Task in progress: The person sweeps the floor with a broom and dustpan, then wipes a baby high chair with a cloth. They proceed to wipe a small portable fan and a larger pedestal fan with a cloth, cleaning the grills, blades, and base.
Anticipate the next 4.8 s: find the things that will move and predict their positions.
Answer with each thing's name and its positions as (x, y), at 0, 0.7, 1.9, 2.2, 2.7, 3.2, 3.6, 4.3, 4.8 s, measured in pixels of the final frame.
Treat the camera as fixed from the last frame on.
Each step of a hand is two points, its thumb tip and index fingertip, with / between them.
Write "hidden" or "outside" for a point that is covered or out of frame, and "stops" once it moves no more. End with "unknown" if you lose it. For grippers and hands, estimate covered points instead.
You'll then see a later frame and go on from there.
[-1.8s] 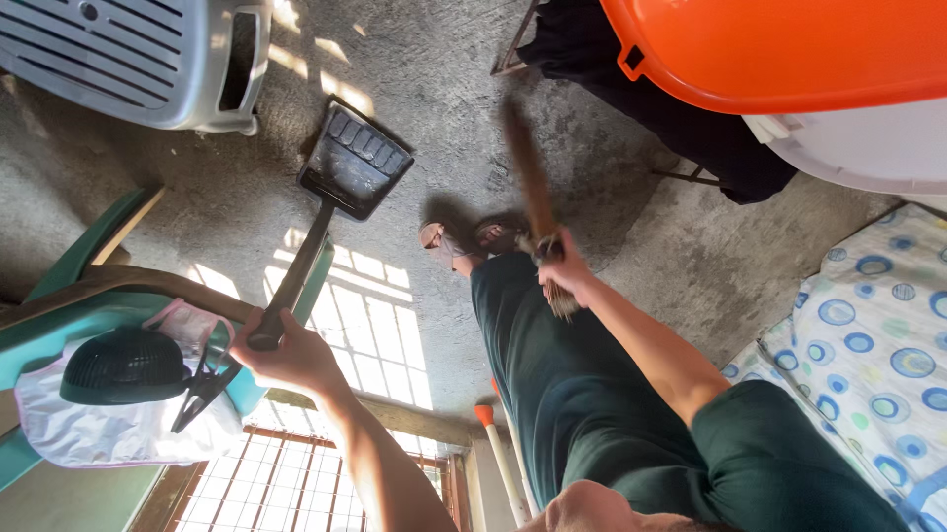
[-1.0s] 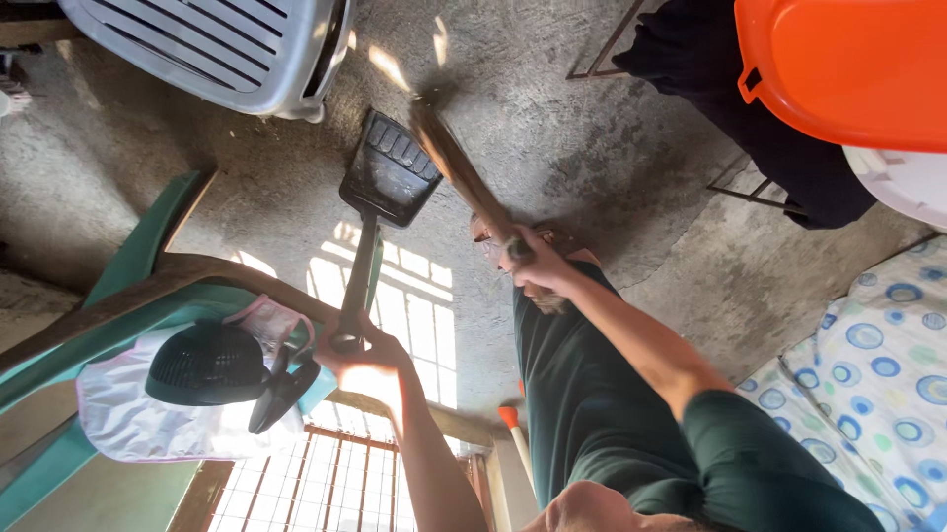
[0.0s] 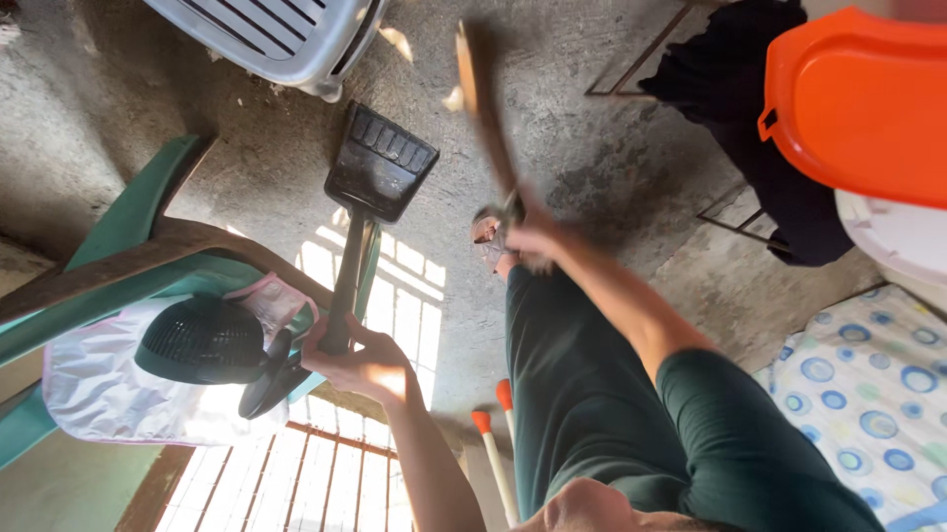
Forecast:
brown stick broom: (494, 145) (462, 155) (435, 282) (461, 309) (531, 297) (496, 294) (531, 274) (503, 189) outside
gray plastic step stool: (274, 33) (274, 33) (416, 53) (551, 187) (668, 216) (692, 232) (703, 197) (664, 160) (664, 160)
left hand: (345, 312)/(324, 332) (450, 279)/(430, 265) (481, 333)/(433, 308) (493, 357)/(446, 323) (535, 371)/(511, 326) (524, 359)/(486, 326) (552, 335)/(516, 299) (534, 265)/(499, 236) (337, 321)/(283, 324)
right hand: (522, 239)/(528, 182) (521, 242)/(515, 185) (484, 114)/(499, 91) (586, 251)/(599, 229) (693, 269)/(698, 244) (677, 272)/(697, 287) (673, 230)/(705, 250) (569, 300)/(543, 258) (548, 57)/(563, 23)

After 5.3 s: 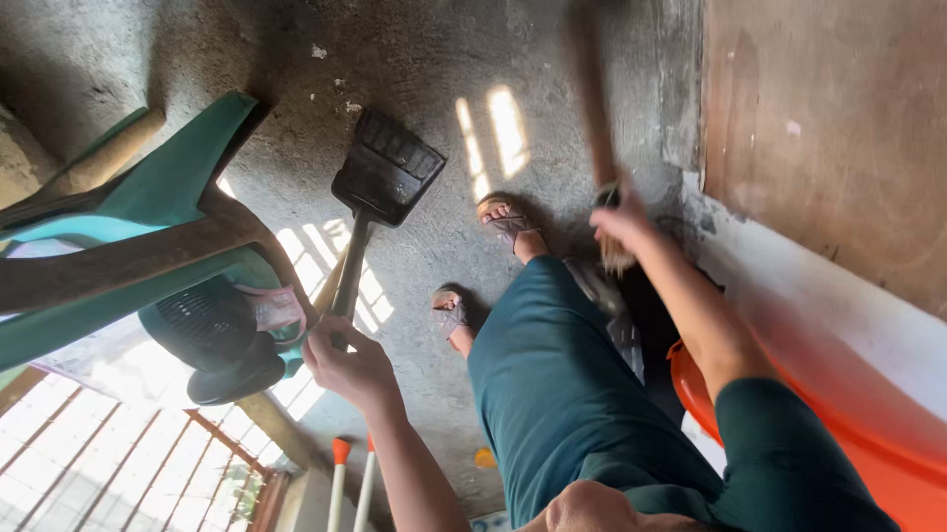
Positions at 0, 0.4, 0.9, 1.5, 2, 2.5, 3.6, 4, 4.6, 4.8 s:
brown stick broom: (598, 133) (521, 181) (469, 195) (460, 190) (493, 29) (456, 77) (388, 130) (332, 111) (363, 52) (404, 199)
black long-handled dustpan: (386, 171) (388, 166) (375, 175) (368, 178) (357, 151) (350, 150) (340, 189) (363, 231) (370, 259) (375, 275)
left hand: (334, 320)/(339, 320) (345, 272)/(342, 272) (344, 283)/(337, 283) (333, 284)/(322, 287) (315, 254)/(301, 257) (310, 246)/(296, 245) (328, 316)/(309, 330) (356, 341)/(345, 357) (396, 386)/(385, 403) (393, 381)/(383, 397)
right hand: (585, 220)/(609, 170) (555, 248)/(556, 195) (526, 251)/(517, 197) (513, 239)/(500, 183) (525, 107)/(526, 35) (529, 123)/(494, 63) (495, 147)/(439, 103) (392, 128)/(342, 80) (409, 97)/(360, 32) (471, 205)/(431, 174)

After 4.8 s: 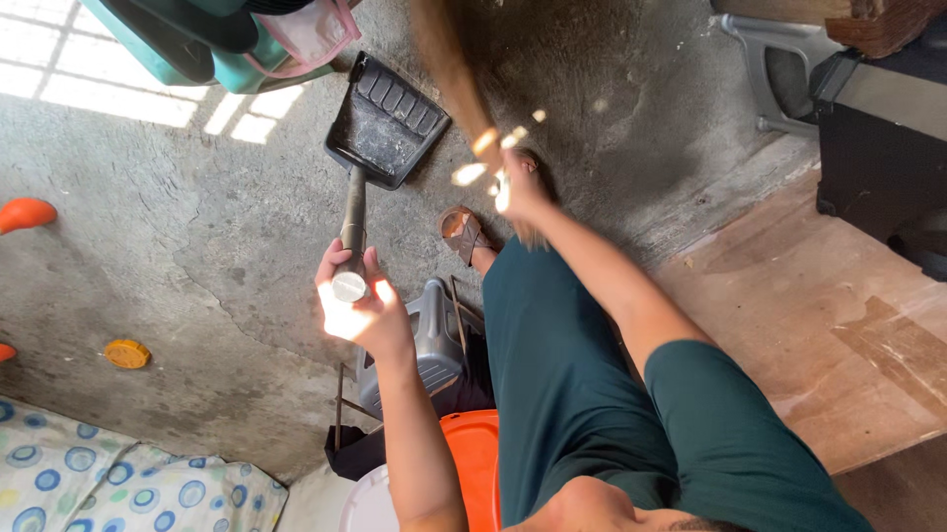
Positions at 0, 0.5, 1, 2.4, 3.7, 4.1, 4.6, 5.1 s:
brown stick broom: (471, 111) (571, 97) (605, 138) (401, 238) (390, 302) (364, 326) (362, 336) (357, 244)
black long-handled dustpan: (385, 124) (351, 168) (330, 203) (299, 216) (295, 233) stops
stacked teal and beige plastic chairs: (207, 47) (207, 47) (207, 47) (207, 47) (207, 47) outside outside outside
left hand: (364, 251)/(342, 255) (309, 369)/(290, 375) (269, 397)/(248, 406) (224, 380)/(199, 390) (432, 298)/(440, 294) (428, 315)/(435, 312) (440, 320)/(445, 320) (485, 253)/(467, 251)
right hand: (505, 188)/(512, 130) (555, 187)/(590, 127) (572, 218)/(610, 171) (445, 296)/(444, 256) (432, 283)/(456, 254) outside outside outside

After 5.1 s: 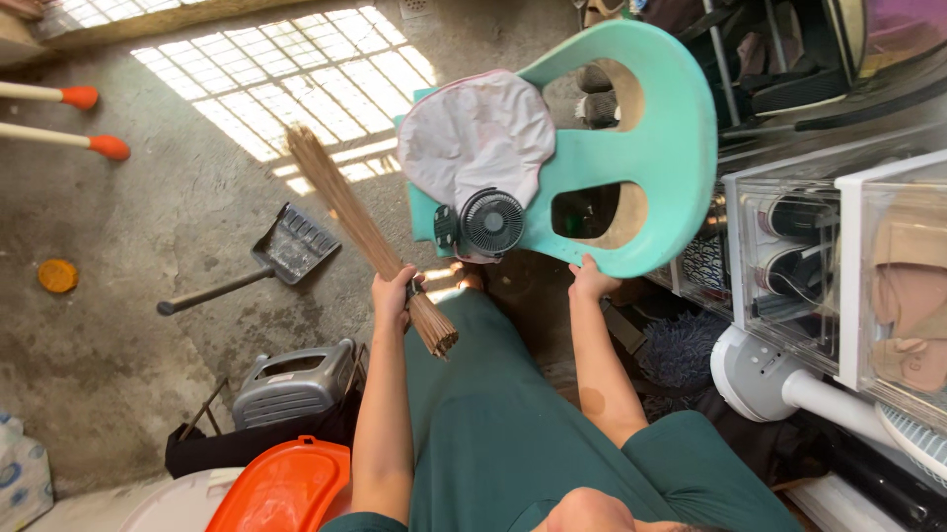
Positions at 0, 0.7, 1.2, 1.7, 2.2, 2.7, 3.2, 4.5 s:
brown stick broom: (370, 241) (304, 233) (335, 174) (291, 274) (275, 142) (220, 124) (177, 126) (221, 267)
black long-handled dustpan: (296, 245) (296, 245) (277, 247) (256, 276) (230, 270) (221, 278) (217, 284) (229, 298)
stacked teal and beige plastic chairs: (562, 163) (590, 134) stops
left hand: (413, 268)/(405, 267) (353, 262)/(335, 264) (189, 306)/(168, 304) (158, 338)/(146, 342) (135, 339)/(124, 345) (116, 342)/(109, 353) (112, 352)/(106, 364) (135, 357)/(131, 370)
right hand: (588, 253)/(605, 253) (368, 314)/(370, 287) (358, 223)/(364, 203) (332, 301)/(320, 269) (296, 193)/(302, 157) (246, 164)/(235, 133) (200, 152)/(179, 125) (260, 276)/(234, 259)

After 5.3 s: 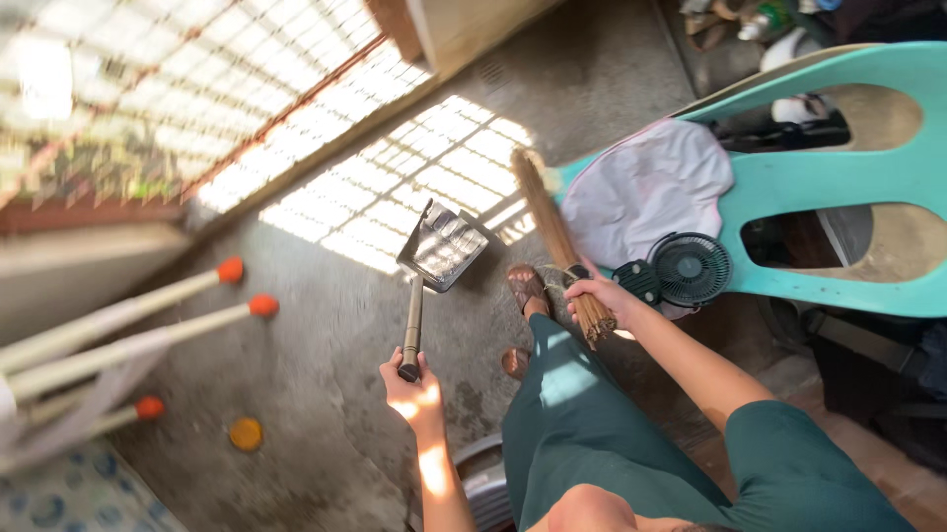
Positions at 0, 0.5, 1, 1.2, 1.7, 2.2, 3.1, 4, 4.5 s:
brown stick broom: (559, 244) (576, 149) (576, 71) (490, 129) (509, 143) (519, 140) outside stops
black long-handled dustpan: (442, 247) (477, 137) (476, 109) (472, 100) (476, 98) (489, 88) (571, 32) (579, 46) (579, 46)
small dark green clip fan: (684, 270) (684, 270) (684, 270) (684, 270) (684, 270) (684, 270) (684, 270) (663, 274) (657, 294)
left hand: (419, 354)/(399, 356) (442, 168)/(424, 163) (454, 69)/(440, 63) (464, 58)/(452, 50) (471, 55)/(458, 45) (489, 36)/(479, 23) outside (593, 157)/(588, 141) (593, 194)/(597, 183)
right hand: (571, 292)/(579, 257) (579, 166)/(575, 172) (552, 91)/(575, 73) (496, 155)/(514, 128) (503, 156)/(527, 146) (511, 140)/(521, 139) outside (681, 214)/(712, 187) (683, 265)/(670, 233)

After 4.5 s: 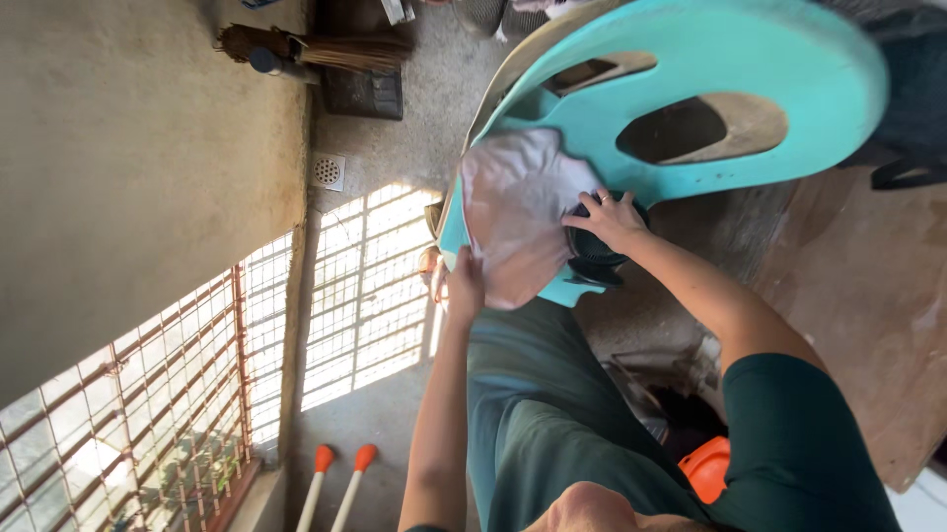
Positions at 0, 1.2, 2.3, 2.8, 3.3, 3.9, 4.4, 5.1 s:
stacked teal and beige plastic chairs: (599, 148) (565, 187) stops
small dark green clip fan: (604, 241) (556, 213) hidden hidden hidden hidden hidden hidden
pink printed cloth bib: (522, 211) outside outside outside outside outside outside outside
left hand: (473, 261)/(468, 249) outside outside outside outside outside outside outside
right hand: (597, 226)/(562, 213) (563, 233)/(533, 210) outside outside outside outside outside outside

